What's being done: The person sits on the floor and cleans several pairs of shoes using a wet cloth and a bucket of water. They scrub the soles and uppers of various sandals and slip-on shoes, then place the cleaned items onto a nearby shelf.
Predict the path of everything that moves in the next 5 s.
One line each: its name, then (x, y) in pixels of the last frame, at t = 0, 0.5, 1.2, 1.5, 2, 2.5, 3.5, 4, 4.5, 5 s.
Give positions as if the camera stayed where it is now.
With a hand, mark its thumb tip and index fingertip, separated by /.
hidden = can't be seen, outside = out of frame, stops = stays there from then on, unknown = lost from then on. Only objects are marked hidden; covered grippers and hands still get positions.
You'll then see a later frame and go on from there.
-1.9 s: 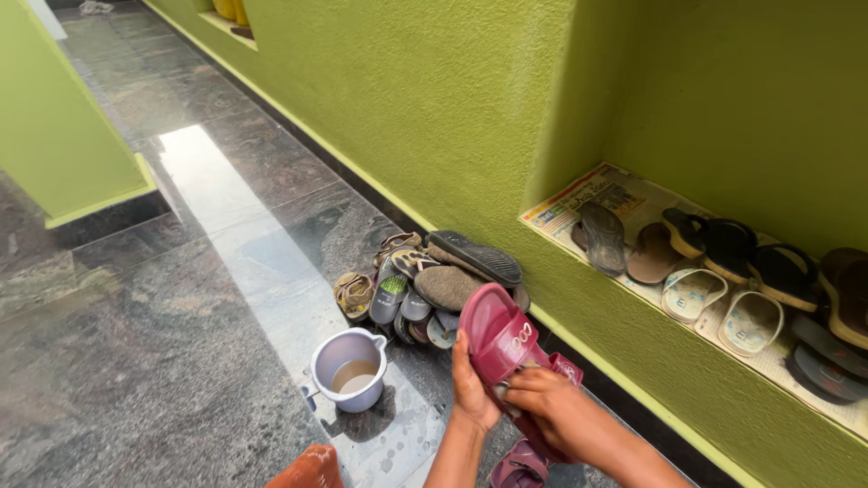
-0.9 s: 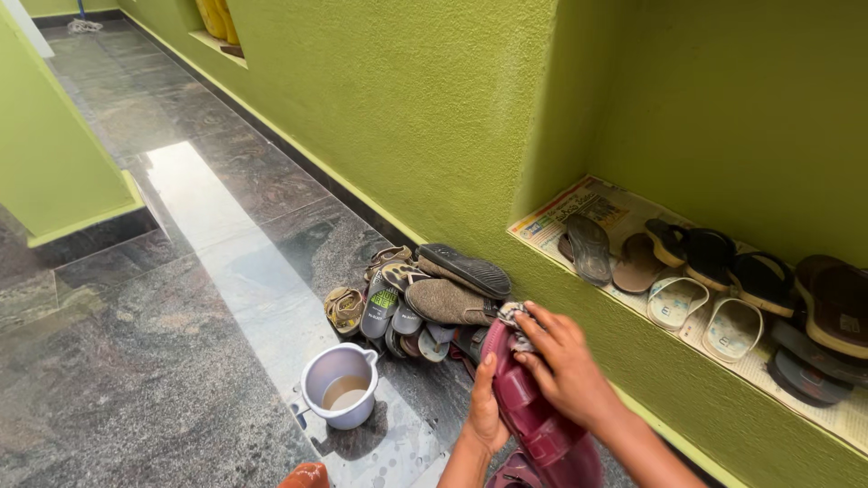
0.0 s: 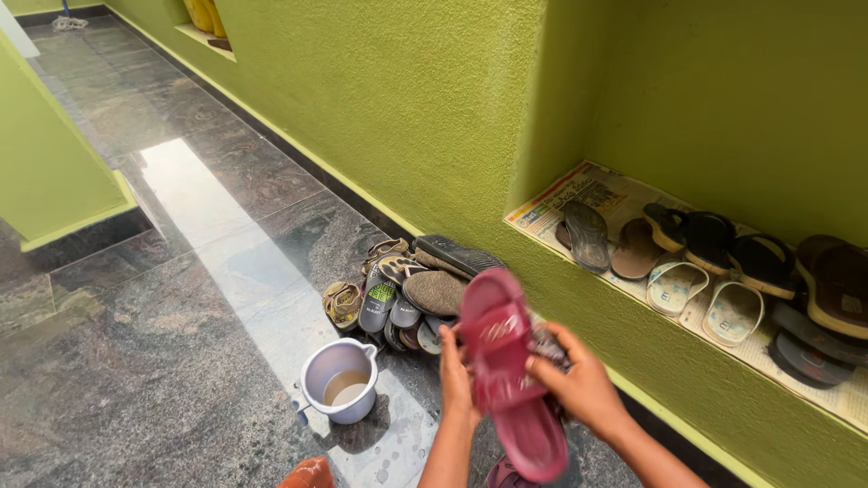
maroon two-strap sandal: (511, 373) (501, 362) (446, 346) (508, 326) (575, 361) (518, 340) (539, 375) (544, 377) (513, 353) (504, 349)
patterned cleaning cloth: (548, 344) (534, 365) (512, 396) (585, 329) (646, 333) (512, 362) (584, 279) (584, 279) (555, 342) (528, 399)
left hand: (437, 330)/(460, 323) (480, 336)/(480, 316) (424, 340)/(410, 338) (468, 342)/(465, 346) (563, 420)/(539, 336) (503, 348)/(507, 331) (512, 361)/(555, 375) (516, 367)/(551, 376) (486, 349)/(530, 352) (495, 342)/(511, 337)
right hand: (529, 358)/(539, 325) (532, 363)/(529, 348) (508, 419)/(512, 384) (570, 338)/(584, 310) (634, 295)/(634, 294) (530, 368)/(528, 350) (585, 301)/(587, 310) (589, 294)/(592, 296) (520, 369)/(519, 362) (528, 396)/(532, 391)

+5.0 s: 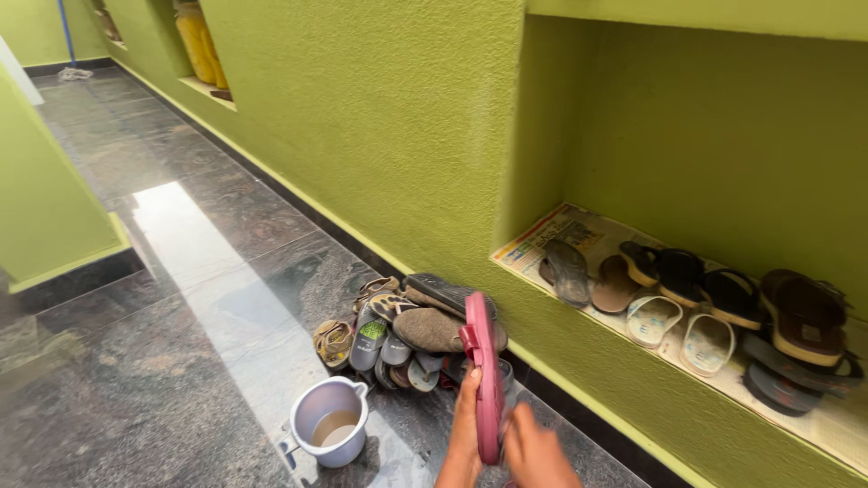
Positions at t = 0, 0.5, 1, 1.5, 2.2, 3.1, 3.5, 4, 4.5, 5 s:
maroon two-strap sandal: (484, 377) (540, 358) (539, 328) (459, 343) (503, 355) (800, 321) outside outside stops
patterned cleaning cloth: (509, 427) (599, 389) (607, 397) (563, 420) hidden (780, 431) (853, 450) outside (482, 320) (471, 336)
brown slip-on shoe with black sole: (445, 296) (445, 296) (445, 296) (445, 296) (445, 296) (445, 296) (445, 296) (445, 296) (445, 296) (401, 264)
left hand: (475, 370)/(491, 366) (535, 422)/(512, 348) (469, 357)/(440, 329) (462, 366)/(458, 362) (482, 373)/(490, 348) (828, 352)/(785, 300) outside/(838, 323) (762, 401)/(754, 389) (448, 311)/(441, 307) (434, 321)/(413, 290)
right hand: (508, 423)/(512, 418) (583, 332)/(608, 321) (600, 352)/(602, 361) (581, 360)/(580, 368) (517, 379)/(513, 367) (799, 382)/(777, 380) outside/(867, 412) outside (482, 302)/(496, 298) (473, 312)/(465, 322)

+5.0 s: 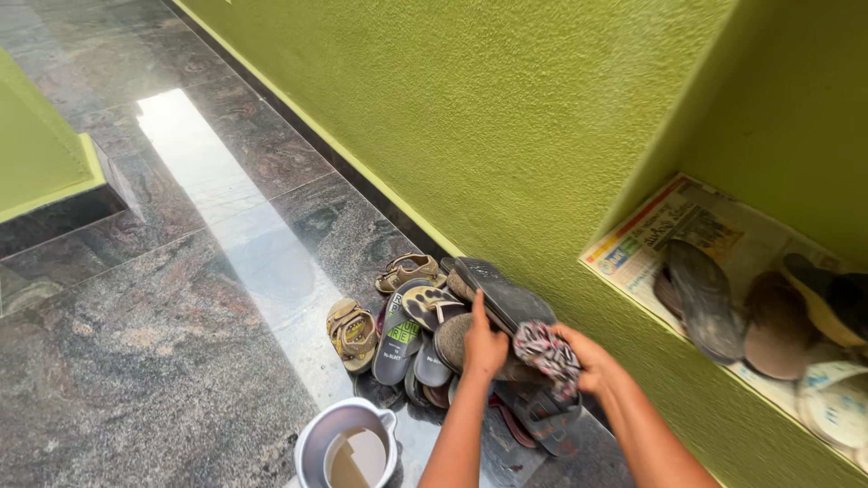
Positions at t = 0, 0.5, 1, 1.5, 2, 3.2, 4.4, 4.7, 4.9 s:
patterned cleaning cloth: (547, 357) (790, 412) outside outside (847, 465) outside outside outside outside
brown slip-on shoe with black sole: (507, 306) (693, 413) outside outside outside outside outside outside outside
left hand: (499, 332)/(474, 287) (669, 432)/(662, 364) outside outside outside outside outside outside outside/(647, 471)
right hand: (551, 324)/(539, 338) (784, 348)/(762, 377) outside/(768, 464) outside outside/(819, 478) outside (814, 460)/(778, 459) outside outside

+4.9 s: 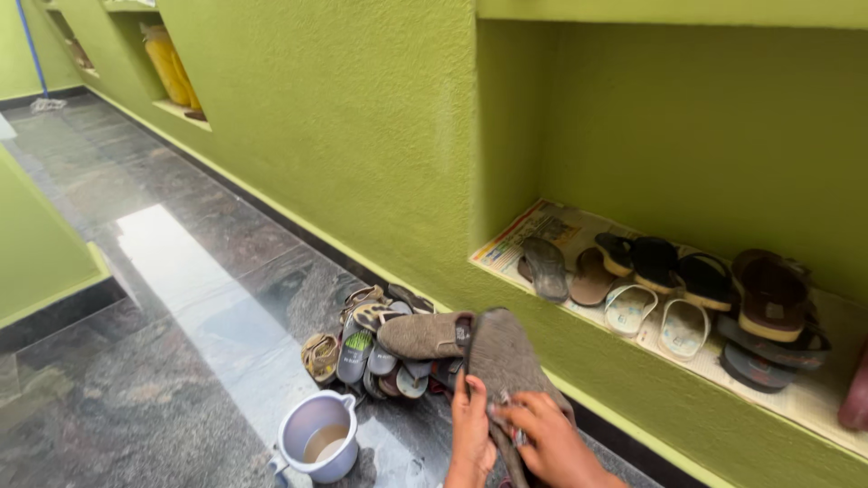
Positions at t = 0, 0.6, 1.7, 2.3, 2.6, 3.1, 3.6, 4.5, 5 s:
patterned cleaning cloth: (502, 411) (484, 425) (499, 340) (456, 409) (487, 303) (468, 414) (492, 427) (533, 353) (547, 333)
brown slip-on shoe with black sole: (513, 386) (493, 371) (492, 375) (469, 368) (492, 388) (479, 368) (501, 382) (490, 368) (523, 392)
left hand: (472, 375)/(483, 361) (451, 356)/(459, 347) (450, 346)/(459, 347) (424, 362)/(435, 362) (454, 366)/(468, 358) (431, 363)/(447, 357) (458, 373)/(470, 361) (485, 394)/(453, 353) (503, 401)/(492, 351)
right hand: (514, 435)/(499, 410) (509, 443)/(491, 428) (507, 352)/(499, 330) (468, 415)/(450, 390) (485, 322)/(484, 305) (479, 404)/(464, 376) (516, 427)/(499, 404) (533, 364)/(535, 354) (543, 330)/(543, 316)

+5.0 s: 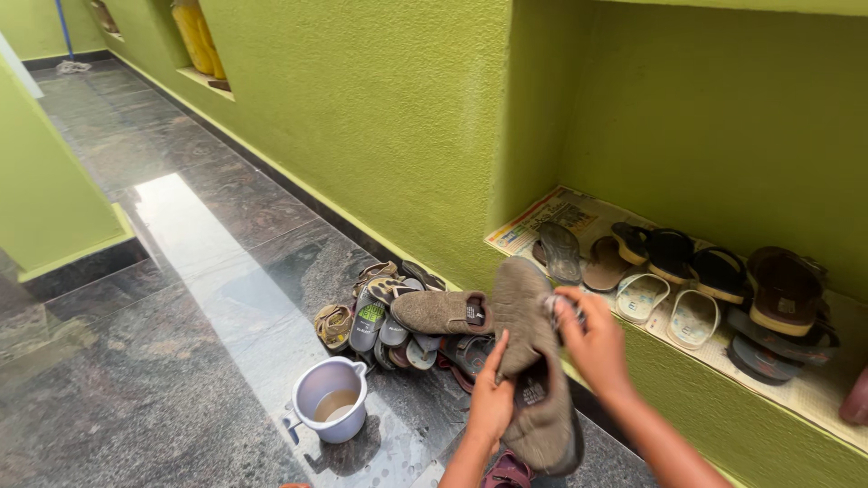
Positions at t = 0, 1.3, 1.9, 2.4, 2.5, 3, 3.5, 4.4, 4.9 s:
patterned cleaning cloth: (564, 310) (611, 285) (519, 359) (621, 312) (605, 314) (589, 288) (519, 383) (493, 410) (506, 375)
brown slip-on shoe with black sole: (534, 366) (557, 385) (465, 336) (546, 334) (543, 356) (554, 380) (505, 345) (458, 351) (481, 375)
left hand: (514, 373)/(508, 325) (540, 412)/(546, 355) (463, 354)/(440, 319) (528, 386)/(492, 328) (541, 424)/(519, 339) (566, 410)/(546, 365) (518, 357)/(492, 326) (441, 339)/(437, 337) (459, 343)/(453, 346)
right hand: (561, 307)/(561, 294) (611, 285)/(609, 279) (523, 386)/(527, 369) (598, 312)/(603, 301) (598, 315)/(597, 305) (600, 304)/(605, 298) (512, 396)/(518, 384) (498, 438)/(486, 414) (524, 394)/(523, 381)

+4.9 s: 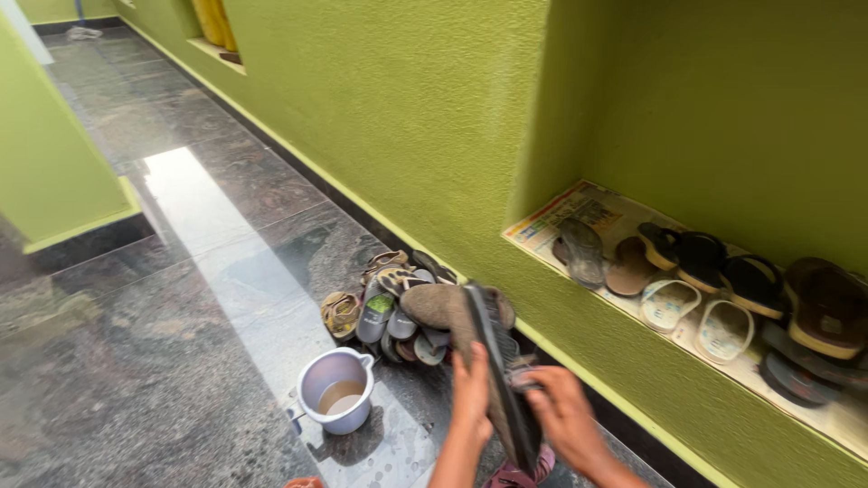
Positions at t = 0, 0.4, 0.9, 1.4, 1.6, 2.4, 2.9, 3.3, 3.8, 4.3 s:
patterned cleaning cloth: (521, 377) (536, 366) (532, 378) (560, 377) (530, 399) (535, 380) (574, 362) (575, 341) (559, 323) (590, 324)
brown slip-on shoe with black sole: (495, 375) (516, 371) (505, 353) (494, 350) (479, 332) (505, 350) (533, 361) (548, 373) (554, 374) (559, 381)
left hand: (474, 342)/(466, 343) (505, 351)/(505, 342) (481, 339)/(487, 325) (455, 332)/(462, 323) (449, 324)/(451, 312) (481, 339)/(478, 328) (504, 351)/(509, 339) (527, 361)/(526, 345) (540, 368)/(538, 347) (540, 376)/(539, 358)
right hand: (540, 398)/(538, 384) (537, 373)/(542, 371) (540, 387)/(543, 377) (550, 386)/(556, 382) (534, 408)/(538, 400) (542, 381)/(544, 374) (563, 352)/(569, 346) (571, 332)/(575, 329) (576, 322)/(579, 315) (593, 305)/(596, 305)

